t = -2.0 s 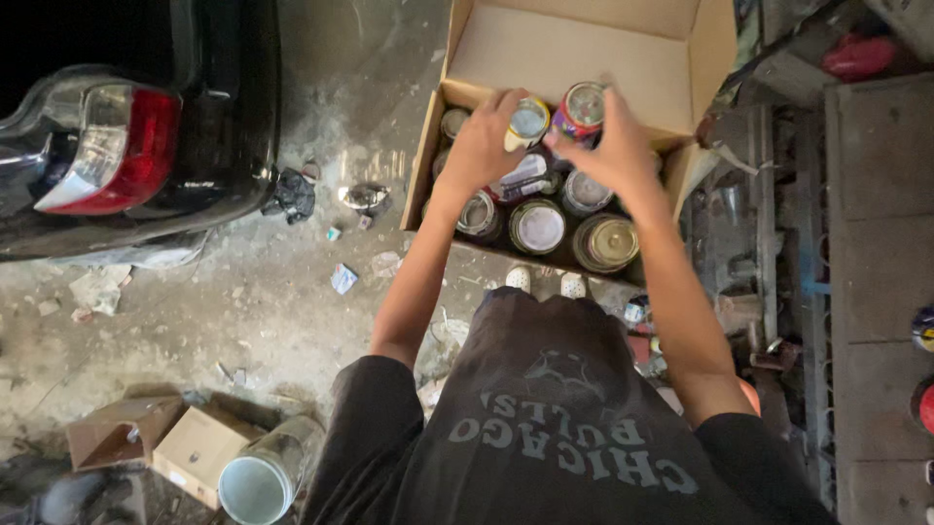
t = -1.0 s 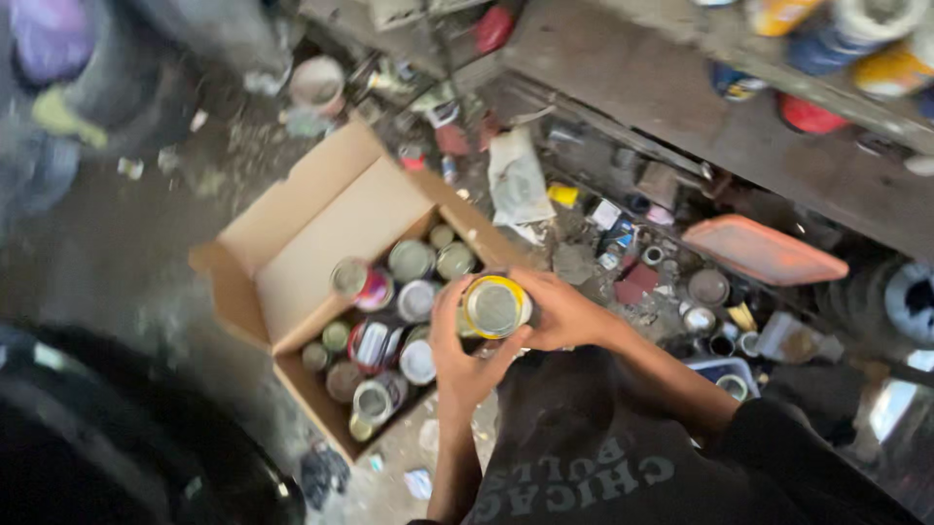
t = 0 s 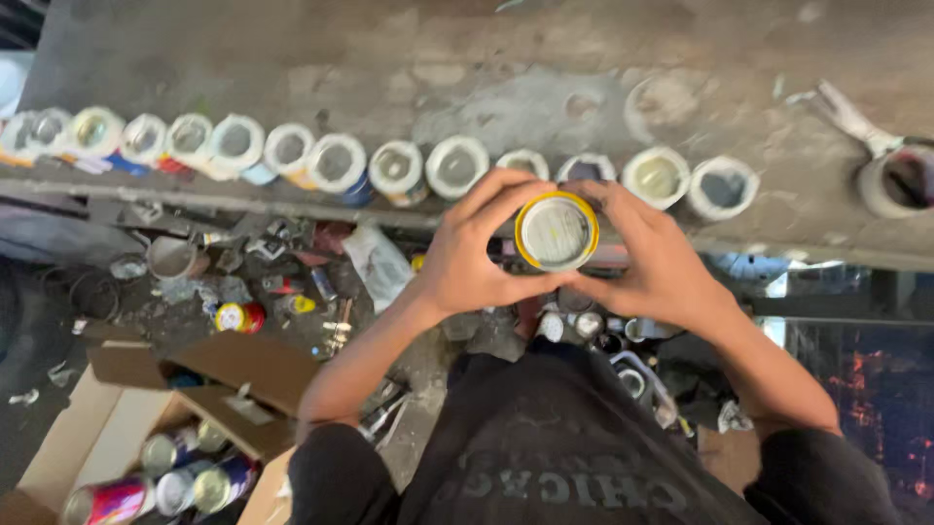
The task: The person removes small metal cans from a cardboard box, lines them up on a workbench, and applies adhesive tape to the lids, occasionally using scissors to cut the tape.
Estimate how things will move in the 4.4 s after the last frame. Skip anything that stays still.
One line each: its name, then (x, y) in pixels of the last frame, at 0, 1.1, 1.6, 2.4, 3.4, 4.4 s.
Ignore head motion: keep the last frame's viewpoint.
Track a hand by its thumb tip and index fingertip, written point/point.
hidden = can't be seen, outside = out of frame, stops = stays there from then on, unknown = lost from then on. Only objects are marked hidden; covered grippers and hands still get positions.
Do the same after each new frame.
small metal can with yellow rim: (556, 233) (561, 76) (570, 49) stops
roll of white tape with red core: (897, 181) (897, 181) (897, 181) (647, 84) (631, 52) (617, 79)
left hand: (565, 273)/(551, 188) (562, 104)/(570, 42) (557, 80)/(583, 11) (620, 35)/outside outside (537, 55)/(533, 56)
right hand: (562, 281)/(575, 187) (636, 86)/(636, 36) outside/(929, 251) outside/(651, 3) (636, 47)/(635, 41) (605, 55)/(608, 48)

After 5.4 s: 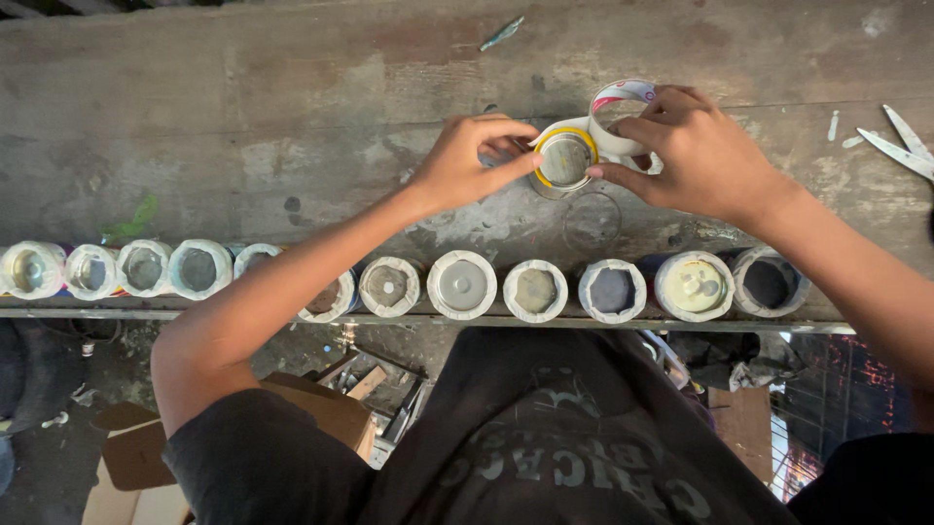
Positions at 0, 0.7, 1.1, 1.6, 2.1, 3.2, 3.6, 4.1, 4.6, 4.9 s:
small metal can with yellow rim: (563, 162) (563, 157) (565, 161) (557, 153) (556, 148) (568, 137) (566, 136) (572, 140) (577, 135) (585, 126)
roll of white tape with red core: (626, 120) (624, 116) (618, 118) (623, 146) (608, 180) (609, 180) (640, 164) (627, 183) (626, 182) (612, 187)
left hand: (535, 163)/(536, 141) (540, 156)/(529, 154) (565, 202)/(572, 68) (567, 184)/(551, 76) (571, 175)/(542, 77) (576, 173)/(571, 85) (576, 175)/(576, 72) (590, 169)/(575, 85) (571, 176)/(574, 70) (577, 163)/(578, 64)
right hand: (601, 179)/(617, 132) (614, 163)/(621, 140) (612, 164)/(620, 146) (632, 198)/(630, 180) (598, 241)/(598, 224) (579, 227)/(602, 209) (625, 199)/(634, 194) (610, 227)/(618, 221) (614, 224)/(623, 225) (603, 232)/(609, 226)

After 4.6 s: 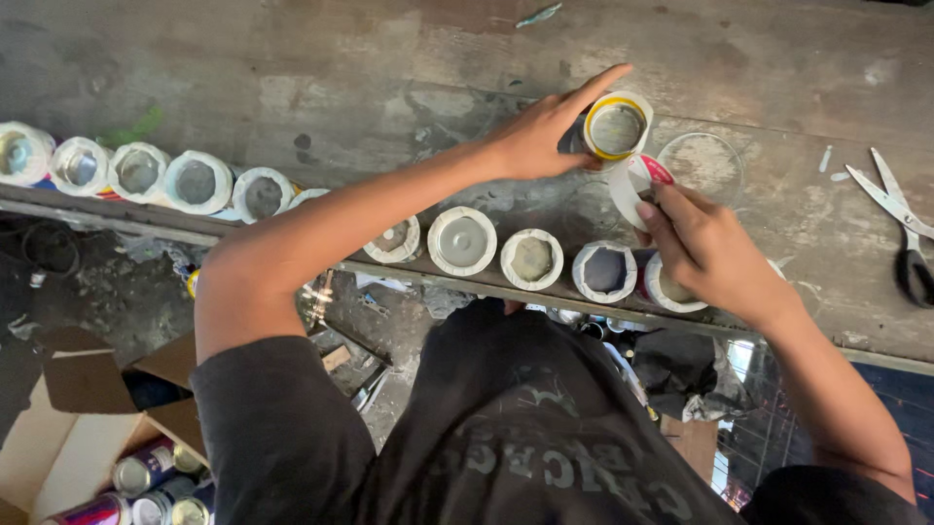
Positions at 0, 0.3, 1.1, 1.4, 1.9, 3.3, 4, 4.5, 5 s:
small metal can with yellow rim: (616, 128) (623, 123) (629, 123) (634, 126) (636, 126) (632, 127) (624, 133) stops
roll of white tape with red core: (642, 191) (628, 193) (612, 187) (609, 184) (613, 184) (580, 191) (567, 187) stops
black-handled scissors: (906, 217) (906, 217) (906, 217) (906, 217) (906, 217) (906, 217) (905, 226) (910, 217) (910, 175)
left hand: (599, 170)/(626, 64) (606, 160)/(628, 59) (609, 165)/(629, 86) (621, 167)/(650, 71) (584, 141)/(612, 68) (551, 187)/(549, 164) (541, 179)/(542, 159) (546, 180)/(545, 156) (545, 182)/(543, 164)
right hand: (643, 217)/(650, 220) (630, 224)/(637, 219) (614, 220)/(627, 229) (610, 222)/(613, 220) (603, 233)/(612, 221) (651, 166)/(662, 138) (913, 262)/outside (906, 275)/outside (923, 245)/outside

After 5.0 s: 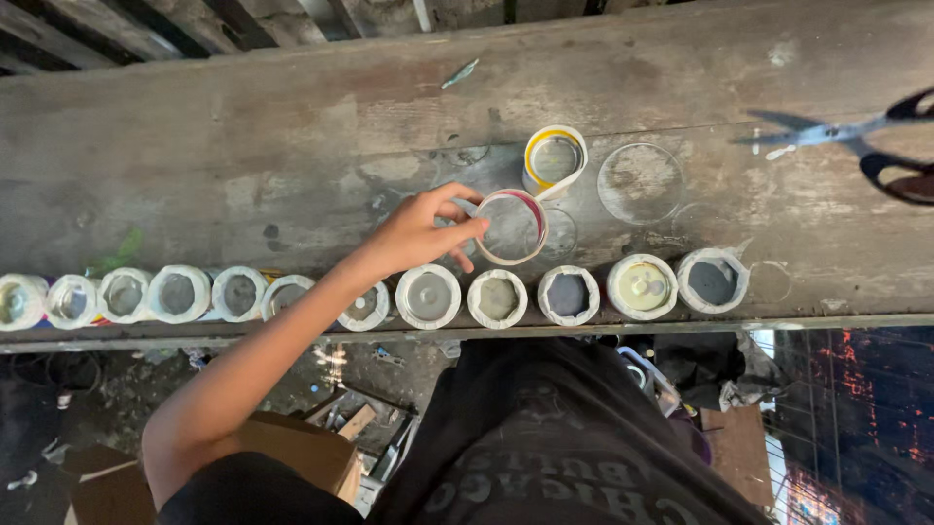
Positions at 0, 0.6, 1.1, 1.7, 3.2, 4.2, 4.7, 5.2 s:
roll of white tape with red core: (509, 227) (503, 229) (502, 231) (500, 233) (479, 235) (511, 116) (532, 110) (547, 104)
black-handled scissors: (843, 134) (600, 163) (565, 173) (527, 185) (512, 194) (456, 217) (448, 218) (429, 235)
left hand: (482, 225)/(482, 206) (478, 227)/(476, 206) (481, 229)/(480, 207) (478, 230)/(479, 209) (455, 224)/(464, 206) (551, 170)/(489, 111) (563, 172)/(509, 96) (563, 176)/(549, 90)
right hand: (874, 198)/(891, 159) (687, 175)/(644, 102) (660, 173)/(632, 117) (624, 174)/(634, 133) (645, 169)/(614, 134) (597, 187)/(596, 168) (595, 189)/(588, 173) (592, 214)/(575, 177)

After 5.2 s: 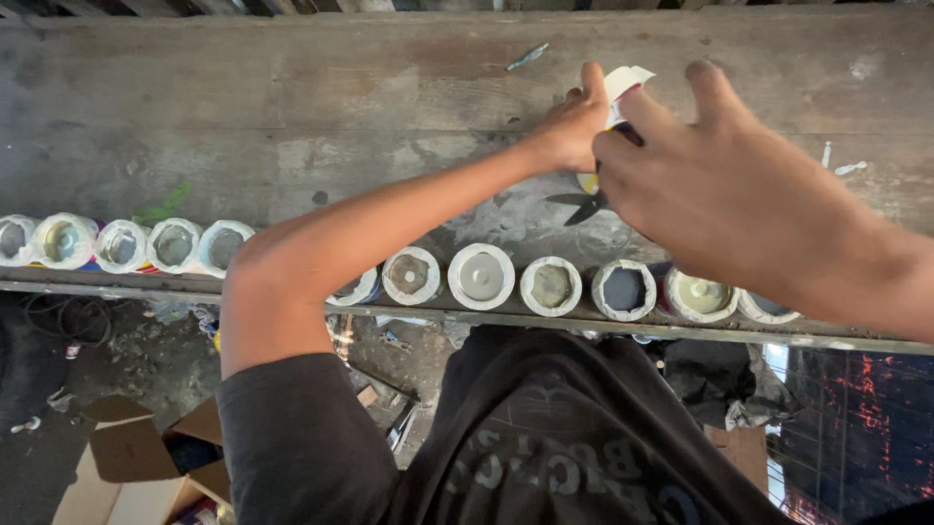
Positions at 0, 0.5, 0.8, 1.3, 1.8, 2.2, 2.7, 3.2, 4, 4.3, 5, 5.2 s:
small metal can with yellow rim: (590, 179) (590, 179) (590, 179) (590, 179) (590, 179) (657, 154) (653, 153) (657, 164) (660, 165) (654, 166) (655, 162) (649, 168)
roll of white tape with red core: (620, 96) (628, 98) (668, 71) (830, 159) (776, 178) (824, 177) stops
black-handled scissors: (591, 203) (763, 175) (834, 163) (875, 158) stops
left hand: (623, 173)/(620, 84) (612, 190)/(600, 83) (670, 118)/(621, 71) (826, 138)/(790, 138) (616, 205)/(599, 101) (617, 204)/(608, 112) (612, 188)/(616, 128) (610, 191)/(613, 141) (606, 194)/(625, 180) (621, 192)/(623, 181) (620, 190)/(639, 155) (616, 196)/(629, 164)

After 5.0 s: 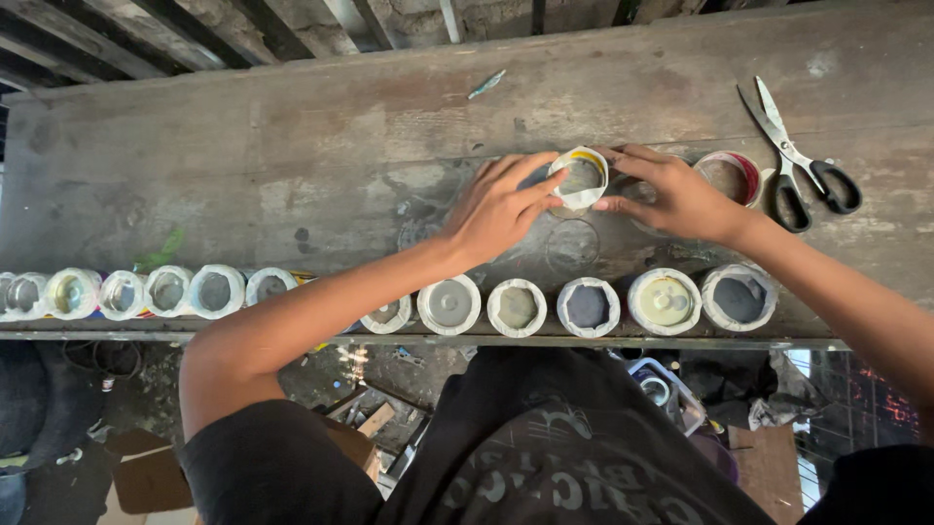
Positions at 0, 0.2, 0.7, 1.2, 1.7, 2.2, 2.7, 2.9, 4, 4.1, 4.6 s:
small metal can with yellow rim: (579, 179) (577, 185) (571, 186) (569, 198) (567, 197) (571, 188) (572, 186) (571, 184) (572, 190) (569, 186) (576, 183)
left hand: (555, 207)/(567, 174) (554, 212)/(562, 182) (560, 154)/(564, 135) (564, 173)/(572, 165) (565, 173)/(567, 167) (578, 217)/(571, 207) (568, 220)/(569, 203) (555, 218)/(569, 202) (563, 173)/(547, 172) stops
right hand: (600, 214)/(592, 160) (600, 215)/(582, 157) (606, 191)/(589, 156) (580, 175)/(582, 171) (591, 183)/(590, 177) (599, 205)/(593, 192) (597, 213)/(592, 190) (603, 213)/(589, 193) (585, 177)/(602, 171) (587, 176)/(606, 175) (598, 172)/(601, 185)

